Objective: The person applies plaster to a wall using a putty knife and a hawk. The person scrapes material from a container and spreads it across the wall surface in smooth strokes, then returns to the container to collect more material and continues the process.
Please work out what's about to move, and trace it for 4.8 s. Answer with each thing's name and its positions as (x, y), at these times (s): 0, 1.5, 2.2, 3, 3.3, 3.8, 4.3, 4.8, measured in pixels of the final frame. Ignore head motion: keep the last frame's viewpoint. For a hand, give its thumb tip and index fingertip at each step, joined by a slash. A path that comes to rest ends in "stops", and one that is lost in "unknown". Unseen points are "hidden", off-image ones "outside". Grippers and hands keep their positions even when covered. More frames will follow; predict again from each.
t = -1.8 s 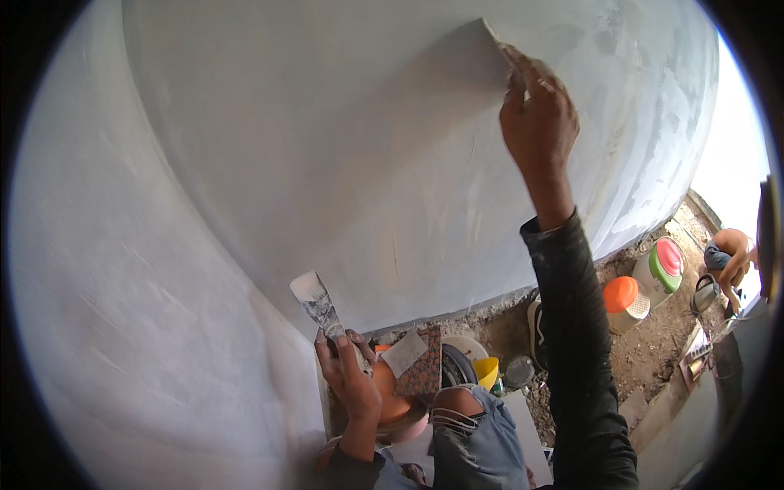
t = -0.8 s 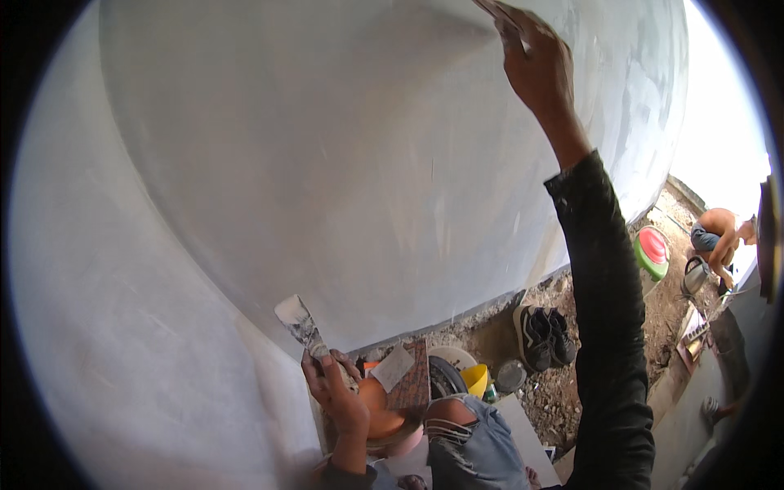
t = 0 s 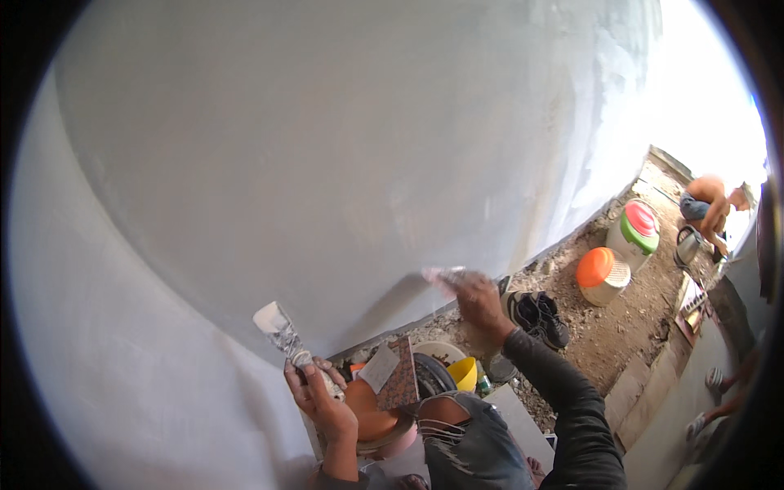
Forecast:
metal putty knife: (285, 338) (342, 310) (349, 306) (385, 292) (388, 301) (395, 305) stops
flat reddish plaster spreader: (446, 277) (560, 111) (568, 71) outside (549, 66) (522, 253) (595, 63) (554, 170)
left hand: (307, 365)/(304, 353) (359, 338)/(349, 326) (363, 337)/(356, 326) (402, 322)/(391, 311) (404, 330)/(396, 320) (417, 352)/(410, 328) (408, 336)/(398, 324) (406, 337)/(399, 329)
right hand: (461, 294)/(446, 276) (563, 104)/(550, 112) (585, 87)/(569, 67) outside (576, 82)/(562, 76) (533, 266)/(519, 254) (601, 78)/(588, 60) (568, 184)/(552, 170)

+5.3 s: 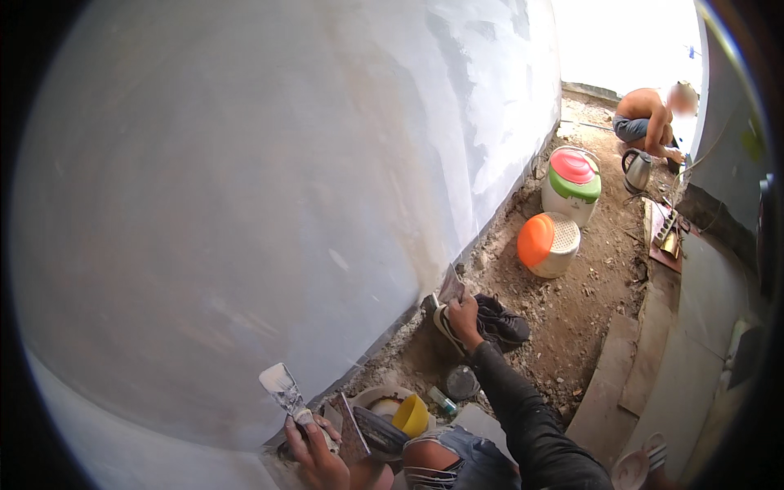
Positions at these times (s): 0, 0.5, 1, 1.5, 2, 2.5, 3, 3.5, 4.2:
metal putty knife: (287, 396) (286, 397) (288, 392) (285, 393) (284, 392) (277, 397) (262, 408) (256, 401) (234, 435)
flat reddish plaster spreader: (451, 288) (418, 313) (390, 226) (423, 251) (426, 277) (391, 312) (292, 308) (461, 217) (387, 309)
left hand: (307, 425)/(304, 410) (308, 424)/(306, 409) (307, 423)/(304, 411) (308, 422)/(302, 408) (303, 422)/(298, 408) (300, 424)/(292, 411) (306, 437)/(286, 423) (276, 436)/(277, 423) (269, 452)/(253, 439)
right hand: (453, 298)/(452, 281) (413, 317)/(416, 305) (387, 239)/(382, 238) (415, 279)/(413, 263) (420, 279)/(417, 280) (391, 323)/(386, 311) (323, 328)/(306, 310) (451, 221)/(442, 223) (383, 315)/(378, 306)

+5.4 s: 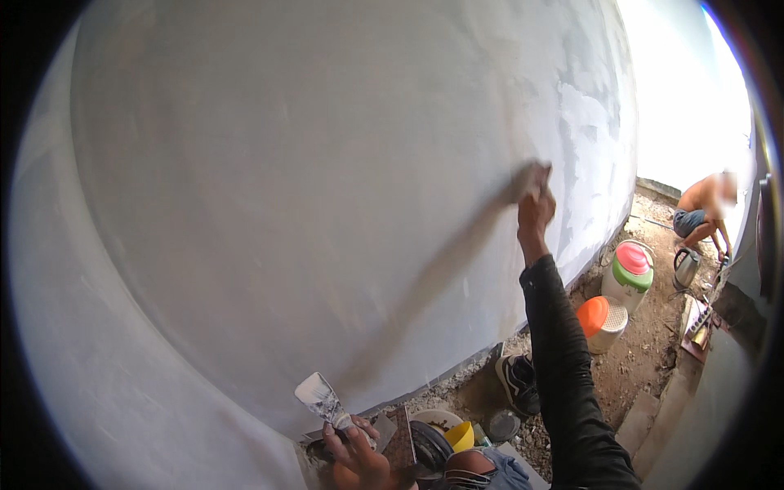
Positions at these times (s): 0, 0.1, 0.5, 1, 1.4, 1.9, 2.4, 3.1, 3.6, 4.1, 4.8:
metal putty knife: (326, 405) (326, 408) (359, 420) (418, 419) (402, 434) (348, 402) (511, 405) (581, 394) (613, 406) (604, 419) (610, 485)
flat reddish plaster spreader: (534, 179) (476, 135) (392, 400) (490, 147) (367, 404) (483, 363) (577, 370) outside hidden hidden outside
left hand: (354, 427)/(340, 416) (354, 433)/(333, 423) (380, 449)/(366, 428) (423, 449)/(410, 430) (416, 466)/(402, 446) (362, 434)/(366, 422) (496, 436)/(501, 428) (580, 410)/(574, 412) (609, 428)/(598, 427) (606, 438)/(591, 441) outside
right hand: (531, 183)/(531, 181) (484, 164)/(482, 149) (396, 413)/(378, 404) (491, 170)/(486, 153) (376, 415)/(358, 407) (505, 363)/(488, 363) (597, 370)/(585, 357) outside unknown

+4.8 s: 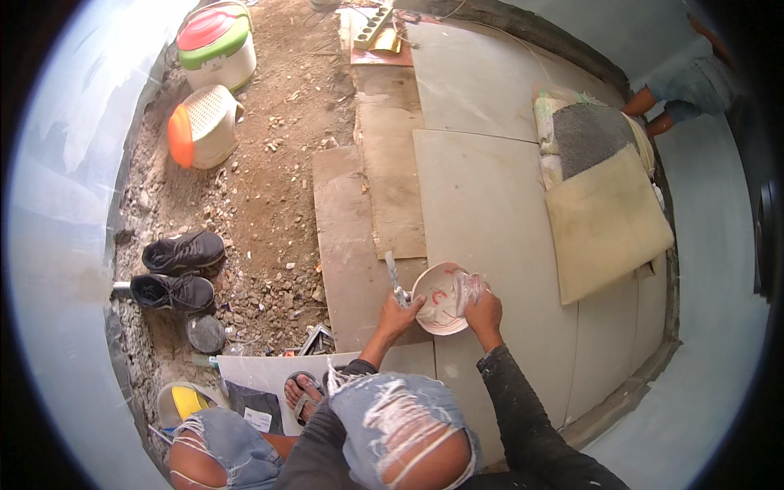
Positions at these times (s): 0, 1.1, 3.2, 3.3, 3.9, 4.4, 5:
metal putty knife: (394, 279) (386, 271) (287, 181) (289, 180) (349, 166) (263, 170) (250, 180)
flat reddish plaster spreader: (468, 292) (437, 265) (411, 185) (411, 186) (384, 198) (405, 180) (374, 239)
plaster-coated red bowl: (442, 299) (429, 288) (366, 265) (366, 269) (365, 283) (340, 237) (328, 254)
left hand: (423, 298)/(407, 297) (400, 270)/(395, 266) (265, 235)/(342, 186) (264, 234)/(343, 186) (292, 211)/(357, 196) (227, 246)/(290, 181) (234, 250)/(309, 197)
right hand: (471, 295)/(478, 287) (451, 273)/(448, 259) (422, 196)/(432, 166) (422, 196)/(431, 165) (392, 217)/(392, 181) (415, 197)/(435, 167) (368, 251)/(359, 210)

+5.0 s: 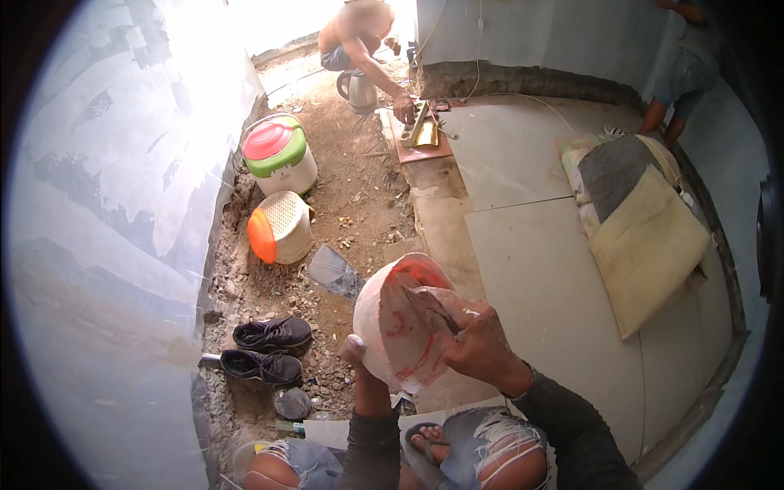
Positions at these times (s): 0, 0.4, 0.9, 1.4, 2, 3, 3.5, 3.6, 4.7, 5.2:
metal putty knife: (341, 276) (363, 265) (427, 314) (476, 344) (500, 326) (502, 344) (495, 328) (500, 329) (496, 323) (463, 302)
flat reddish plaster spreader: (436, 309) (428, 328) (508, 321) (564, 333) (561, 319) (557, 297) (574, 274) (569, 276) (546, 292) (555, 287)
plaster-coated red bowl: (405, 323) (412, 315) (467, 343) (541, 360) (532, 359) stops
left hand: (333, 326)/(386, 285) (351, 306)/(389, 281) (435, 326)/(450, 316) (490, 335)/(481, 327) (485, 337)/(494, 340) (476, 365)/(493, 361) (471, 346)/(489, 347) (476, 345)/(492, 349) (475, 341)/(485, 347) (446, 325)/(462, 318)
right hand: (433, 317)/(424, 290) (448, 327)/(437, 307) (527, 324)/(522, 310) (553, 348)/(557, 325) (573, 333)/(571, 322) (558, 330)/(553, 316) (589, 289)/(590, 274) (584, 298)/(586, 279) (551, 325)/(548, 304) (569, 302)/(564, 298)

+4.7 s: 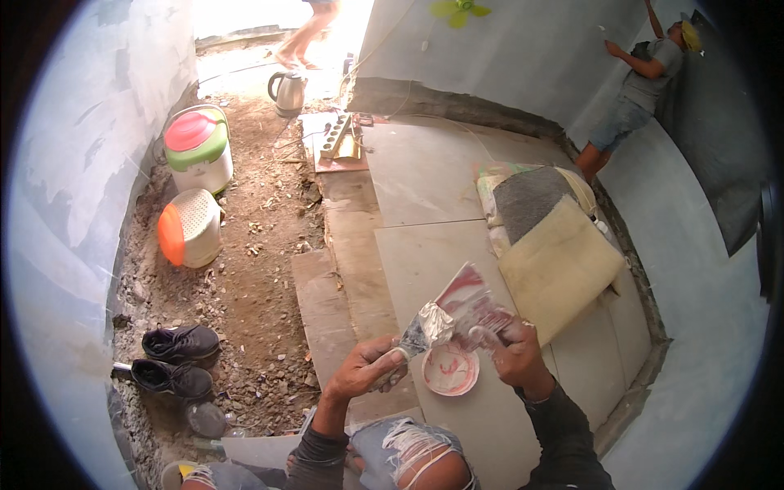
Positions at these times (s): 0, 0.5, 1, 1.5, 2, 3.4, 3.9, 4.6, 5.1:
metal putty knife: (419, 336) (386, 315) (420, 312) (358, 289) (316, 262) hidden hidden hidden hidden
flat reddish plaster spreader: (469, 306) (476, 303) (444, 316) (465, 317) (395, 287) hidden hidden hidden hidden
left hand: (399, 353)/(409, 359) (371, 338)/(385, 331) (402, 335)/(412, 304) (326, 302)/(351, 284) (292, 288)/(302, 273) unknown
right hand: (476, 336)/(472, 318) (490, 316)/(484, 312) (461, 315)/(451, 299) (485, 313)/(472, 278) (416, 280)/(399, 255) unknown

